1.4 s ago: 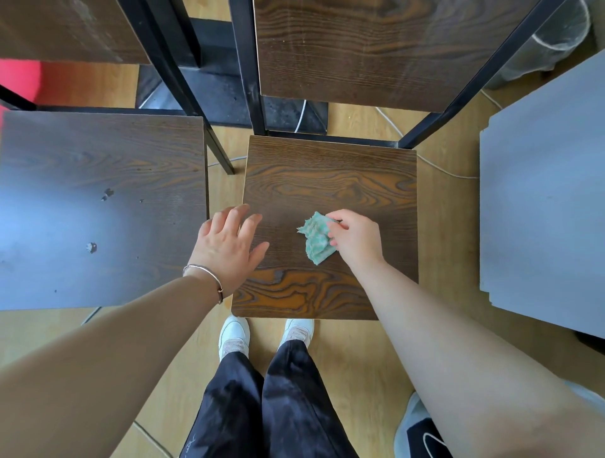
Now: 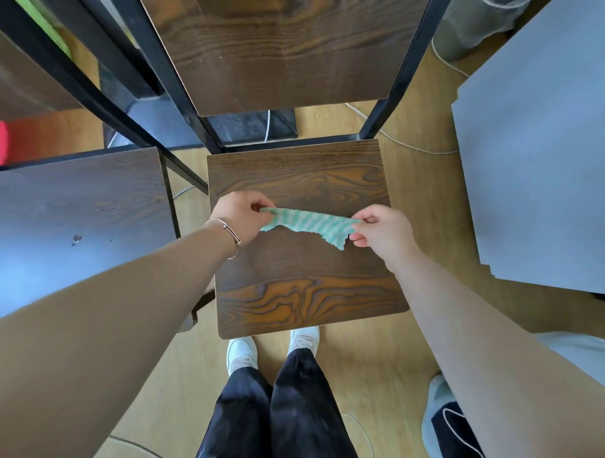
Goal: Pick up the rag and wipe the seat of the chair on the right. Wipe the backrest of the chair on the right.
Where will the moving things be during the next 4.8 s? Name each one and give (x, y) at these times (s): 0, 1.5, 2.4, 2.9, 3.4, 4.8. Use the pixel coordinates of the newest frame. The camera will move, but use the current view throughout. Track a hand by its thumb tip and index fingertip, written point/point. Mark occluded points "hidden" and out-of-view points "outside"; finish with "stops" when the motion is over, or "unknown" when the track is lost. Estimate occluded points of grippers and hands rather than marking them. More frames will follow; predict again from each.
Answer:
green and white striped rag: (310, 225) (282, 246) (298, 221) (222, 328) (259, 246) (192, 121)
left hand: (269, 213)/(275, 212) (214, 273)/(196, 247) (209, 251)/(195, 222) (193, 287)/(179, 257) (190, 247)/(173, 215) (155, 175)/(137, 135)
right hand: (358, 226)/(355, 222) (279, 261)/(276, 241) (297, 232)/(295, 221) (229, 339)/(221, 331) (256, 251)/(255, 236) (190, 135)/(196, 141)

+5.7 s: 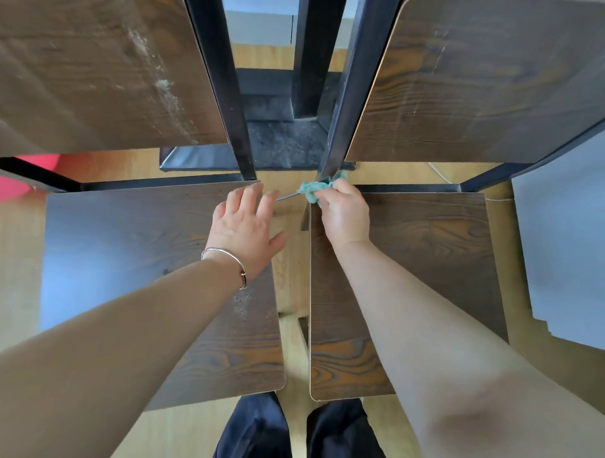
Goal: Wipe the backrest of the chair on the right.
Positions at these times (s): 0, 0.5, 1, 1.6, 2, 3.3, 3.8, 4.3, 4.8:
green and white striped rag: (319, 188) (339, 140) outside (401, 119) (448, 66) (500, 124) (545, 107) outside (514, 164)
left hand: (283, 230)/(271, 189) (293, 208)/(272, 152) (330, 169)/(306, 95) (348, 188)/(313, 125) (372, 184)/(340, 122) (424, 204)/(404, 144) (450, 203)/(436, 146) (448, 224)/(436, 171) (436, 232)/(429, 178)
right hand: (324, 201)/(320, 193) (343, 165)/(341, 150) (418, 32)/outside (407, 150)/(407, 129) (451, 97)/(446, 84) (498, 145)/(497, 140) (545, 130)/(549, 122) outside (518, 190)/(518, 176)

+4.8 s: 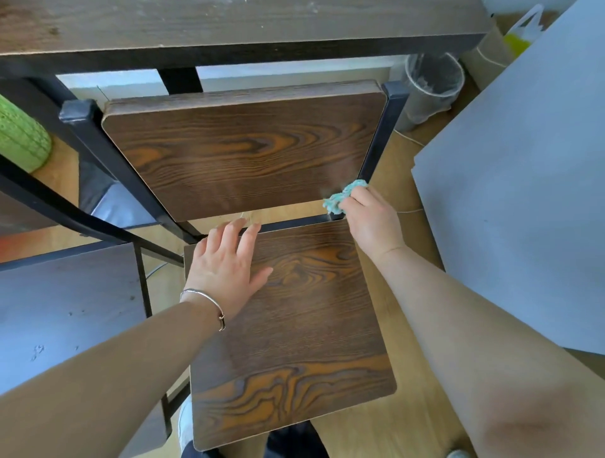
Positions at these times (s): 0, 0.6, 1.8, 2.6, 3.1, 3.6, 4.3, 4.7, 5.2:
green and white striped rag: (342, 196) (376, 143) (343, 251) (301, 313) (304, 282) (388, 161) (414, 57) (392, 77) (391, 76)
left hand: (267, 269)/(251, 225) (287, 273)/(273, 228) (276, 282)/(260, 245) (250, 330)/(234, 287) (248, 324)/(231, 279) (269, 282)/(248, 238) (268, 280)/(248, 243) (259, 257)/(241, 210) (265, 220)/(243, 167)
right hand: (351, 217)/(347, 206) (378, 157)/(381, 158) (342, 260)/(344, 252) (317, 332)/(302, 311) (299, 278)/(308, 270) (384, 164)/(394, 147) (418, 48)/(433, 39) (391, 80)/(411, 55) (385, 70)/(410, 49)

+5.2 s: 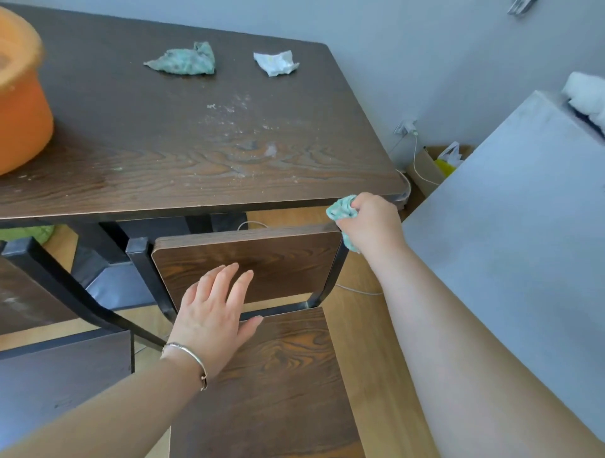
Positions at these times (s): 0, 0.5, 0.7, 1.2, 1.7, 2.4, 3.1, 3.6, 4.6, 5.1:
green and white striped rag: (344, 219) (327, 228) (265, 234) (157, 239) (325, 228) (346, 222) (178, 238) (129, 237) (347, 227) (275, 231)
left hand: (257, 317)/(243, 277) (191, 293)/(168, 243) (152, 299)/(120, 246) (126, 307)/(93, 256) (214, 315)/(192, 267) (248, 366)/(235, 318) (163, 361)/(143, 310) (144, 365)/(121, 314) (286, 285)/(265, 241) (184, 285)/(151, 241)
right hand: (339, 217)/(355, 204) (321, 216)/(336, 211) (258, 224)/(274, 213) (161, 241)/(171, 223) (321, 220)/(331, 210) (344, 213)/(355, 202) (172, 229)/(185, 219) (140, 244)/(140, 223) (352, 219)/(356, 207) (271, 220)/(283, 210)

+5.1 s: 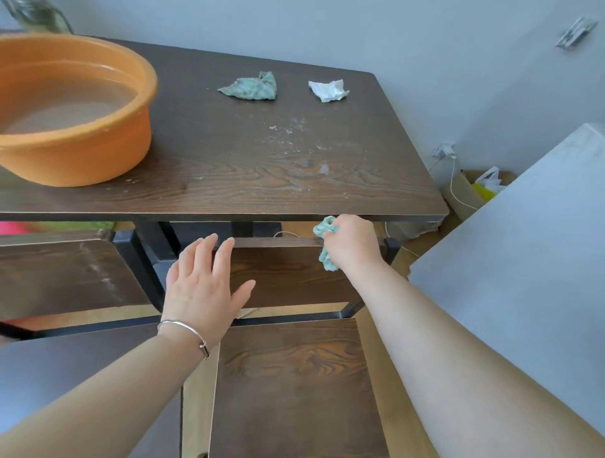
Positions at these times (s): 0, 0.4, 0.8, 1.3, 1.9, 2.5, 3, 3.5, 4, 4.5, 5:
green and white striped rag: (327, 241) (225, 239) (203, 242) (380, 241) (394, 249) (356, 277) (324, 320) (317, 318) (238, 333) (222, 408) outside
left hand: (251, 280)/(226, 241) (200, 309)/(176, 268) (203, 328)/(181, 289) (249, 338)/(233, 295) (311, 332)/(296, 294) (300, 352)/(285, 314) (275, 363)/(259, 328) (250, 369)/(234, 337) (212, 392)/(197, 356) (191, 450)/(180, 403) outside/(178, 442)
right hand: (325, 231)/(335, 223) (223, 232)/(236, 222) (214, 246)/(211, 236) (387, 242)/(386, 232) (399, 253)/(403, 244) (356, 285)/(362, 276) (331, 322)/(331, 314) (321, 319)/(323, 312) (241, 333)/(242, 324) (228, 413)/(225, 405) outside

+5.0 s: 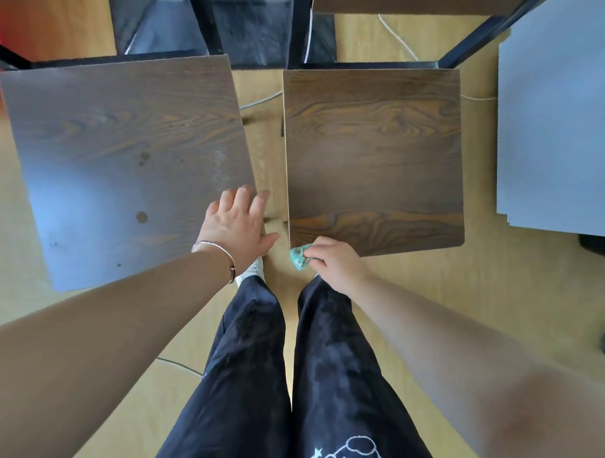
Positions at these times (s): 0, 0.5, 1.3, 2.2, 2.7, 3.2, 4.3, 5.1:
green and white striped rag: (301, 256) (401, 118) (412, 53) (403, 60) (328, 60) (313, 74) (303, 180) (449, 139)
left hand: (278, 228)/(263, 184) (347, 156)/(332, 107) (390, 112)/(375, 70) (372, 112)/(353, 76) (336, 128)/(312, 95) (308, 139)/(282, 108) (273, 180)/(251, 138) (353, 170)/(338, 130)
right hand: (312, 260)/(306, 259) (413, 119)/(407, 111) (419, 47)/(416, 44) (412, 54)/(413, 64) (336, 60)/(341, 67) (320, 74)/(330, 84) (310, 186)/(312, 184) (452, 138)/(451, 140)

